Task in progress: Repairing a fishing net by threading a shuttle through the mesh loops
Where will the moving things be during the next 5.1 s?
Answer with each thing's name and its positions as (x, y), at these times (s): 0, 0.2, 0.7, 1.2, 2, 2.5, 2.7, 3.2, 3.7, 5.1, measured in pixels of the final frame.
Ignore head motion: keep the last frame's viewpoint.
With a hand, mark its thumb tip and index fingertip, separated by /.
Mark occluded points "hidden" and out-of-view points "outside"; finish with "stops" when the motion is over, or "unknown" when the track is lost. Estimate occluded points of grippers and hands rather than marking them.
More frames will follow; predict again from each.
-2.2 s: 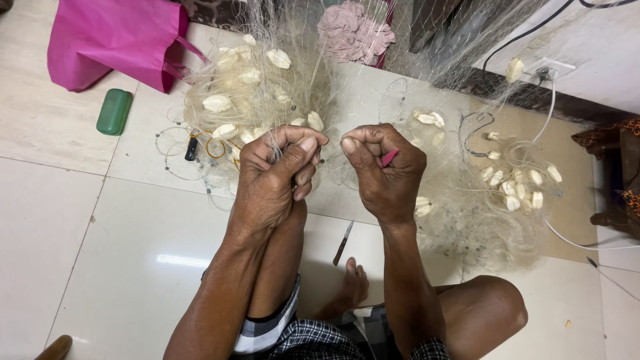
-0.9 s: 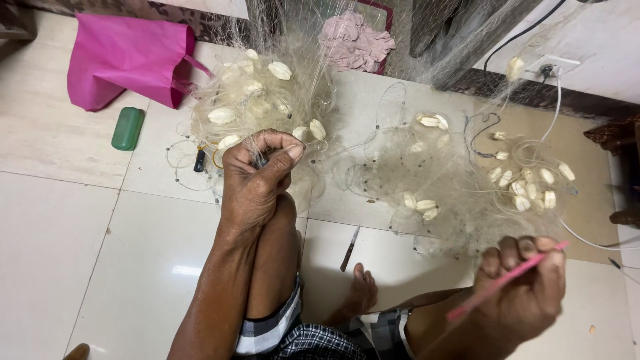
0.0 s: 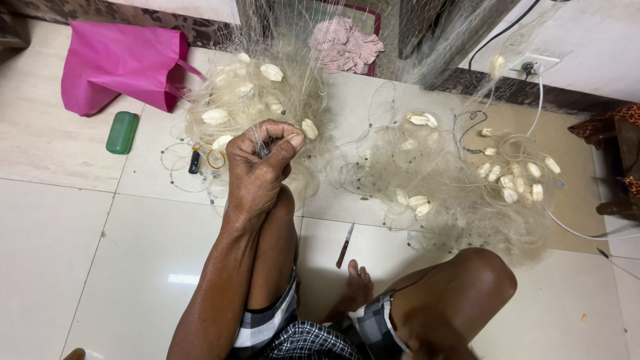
small dark-handled knife: (345, 246) (345, 246) (345, 246) (340, 251) (330, 163) (279, 137) (295, 135) (269, 129) stops
translucent fishing net with floats: (261, 143) (263, 144) (246, 149) (242, 153) (247, 151) (249, 150) (249, 150) (252, 152) stops
left hand: (300, 139)/(296, 138) (301, 142)/(297, 141) (282, 154)/(282, 150) (280, 156)/(280, 151) (288, 152)/(284, 149) (289, 152)/(285, 150) (290, 152)/(286, 150) (292, 151)/(288, 153) (299, 150)/(292, 144) (297, 153)/(294, 144)

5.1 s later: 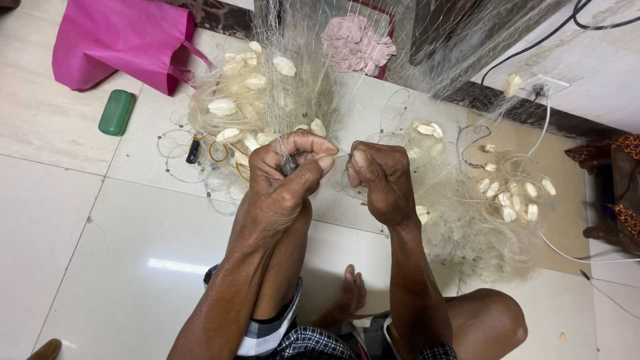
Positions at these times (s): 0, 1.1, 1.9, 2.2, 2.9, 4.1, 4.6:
small dark-handled knife: (351, 157) (351, 158) hidden hidden (383, 216) (323, 261) (320, 259)
translucent fishing net with floats: (287, 158) (298, 161) (299, 162) (301, 164) (280, 150) (277, 143) (279, 142)
left hand: (330, 163)/(327, 153) (349, 170)/(341, 162) (348, 172)/(340, 165) (349, 177)/(343, 172) (313, 146)/(326, 148) (304, 137)/(320, 141) (297, 134)/(315, 137)
right hand: (356, 149)/(355, 187) (361, 146)/(358, 186) (355, 152)/(359, 194) (355, 159)/(363, 199) (386, 185)/(389, 191) (330, 248)/(327, 250) (330, 244)/(329, 248)

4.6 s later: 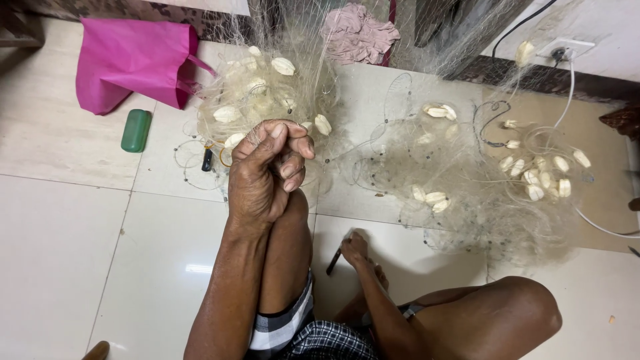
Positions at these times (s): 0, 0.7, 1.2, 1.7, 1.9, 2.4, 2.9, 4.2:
small dark-handled knife: (337, 256) (353, 249) (357, 208) (386, 157) (368, 141) (364, 136) (358, 156) (385, 145)
translucent fishing net with floats: (260, 140) (258, 142) (259, 141) (264, 142) (263, 144) (263, 147) (270, 149) (262, 149)
left hand: (277, 130)/(296, 131) (281, 129)/(298, 130) (285, 128)/(301, 128) (290, 131)/(306, 130) (289, 133)/(306, 132) (292, 135)/(308, 133) (308, 141)/(316, 135) (304, 149)/(301, 144)
right hand: (346, 240)/(346, 244) (350, 232)/(349, 237) (359, 205)/(354, 211) (356, 142)/(356, 129) (334, 136)/(327, 114) (332, 136)/(332, 130) (335, 135)/(335, 132) (386, 128)/(370, 138)

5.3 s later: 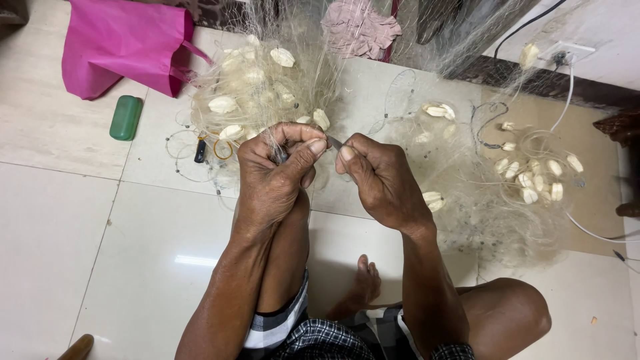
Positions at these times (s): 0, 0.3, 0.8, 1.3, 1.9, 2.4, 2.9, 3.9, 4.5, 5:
small dark-handled knife: (339, 147) (337, 142) (333, 142) (335, 146) (358, 159) (376, 170) (388, 143) (377, 143) (381, 146) (393, 145)
translucent fishing net with floats: (277, 148) (282, 152) (284, 156) (286, 159) (288, 160) (290, 157) (291, 158) (292, 159) (292, 156) (282, 152)
left hand: (321, 144)/(315, 140) (328, 145)/(322, 142) (334, 147)/(324, 141) (336, 155)/(326, 154) (334, 158)/(326, 162) (349, 169)/(336, 151) (344, 169)/(337, 156) (339, 170)/(333, 165) (337, 168)/(335, 158) (332, 165)/(326, 146)
right hand: (347, 147)/(342, 176) (346, 140)/(339, 169) (343, 138)/(343, 175) (344, 140)/(346, 179) (346, 158)/(357, 194) (364, 141)/(368, 179) (358, 145)/(361, 146) (337, 144)/(331, 135) (347, 141)/(349, 148) (361, 135)/(359, 129)

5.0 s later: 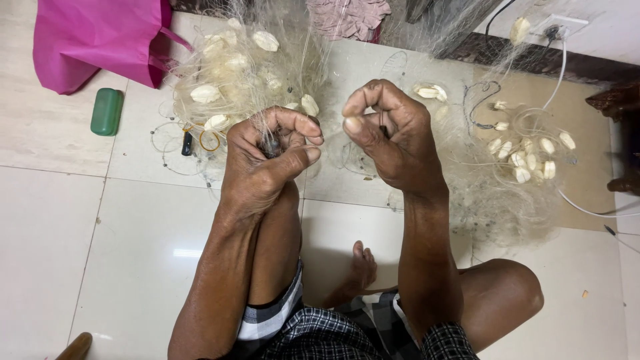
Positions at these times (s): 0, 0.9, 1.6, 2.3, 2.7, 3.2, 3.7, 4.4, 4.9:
small dark-handled knife: (383, 128) (395, 141) (384, 135) (410, 106) (397, 120) (358, 139) (332, 126) (341, 211) (344, 232)
translucent fishing net with floats: (268, 138) (273, 136) (287, 137) (279, 134) (268, 129) (269, 132) (272, 133) (277, 138) (253, 131)
left hand: (321, 151)/(314, 131) (311, 150)/(316, 135) (345, 155)/(337, 139) (327, 146)/(327, 139) (318, 135)/(316, 127) (317, 138)/(316, 130) (319, 142)/(318, 135) (325, 147)/(322, 140) (288, 120)/(303, 115)
right hand: (349, 117)/(347, 112) (361, 132)/(362, 127) (347, 127)/(348, 123) (411, 108)/(385, 108) (397, 126)/(374, 135) (337, 146)/(351, 157) (339, 131)/(337, 156) (337, 153)/(348, 181) (346, 212)/(341, 212)

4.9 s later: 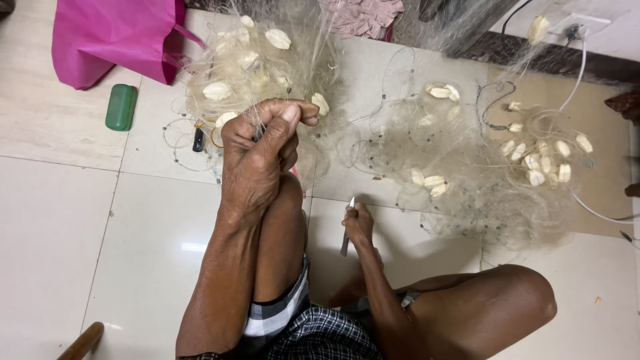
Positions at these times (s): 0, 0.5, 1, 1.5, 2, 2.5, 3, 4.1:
pink netting shuttle: (293, 172) (293, 172) (293, 172) (293, 172) (293, 172) (338, 188) (380, 204) (583, 234)
small dark-handled knife: (348, 227) (314, 200) (326, 222) (338, 246) (341, 244) (339, 246) stops
translucent fishing net with floats: (258, 124) (262, 128) (260, 119) (250, 118) (250, 120) (337, 139) (280, 89) (233, 93)
left hand: (294, 113)/(310, 109) (294, 120)/(314, 112) (291, 115)/(312, 107) (287, 99)/(308, 96) (282, 104)/(306, 99) (390, 145)/(414, 136) (328, 80)/(352, 69) (288, 92)/(301, 85)
right hand: (351, 207)/(346, 207) (313, 203)/(315, 196) (300, 156)/(288, 165) (319, 207)/(314, 208) (332, 195)/(336, 190) (312, 193)/(324, 188) (343, 198)/(348, 200) (606, 207)/(606, 191)

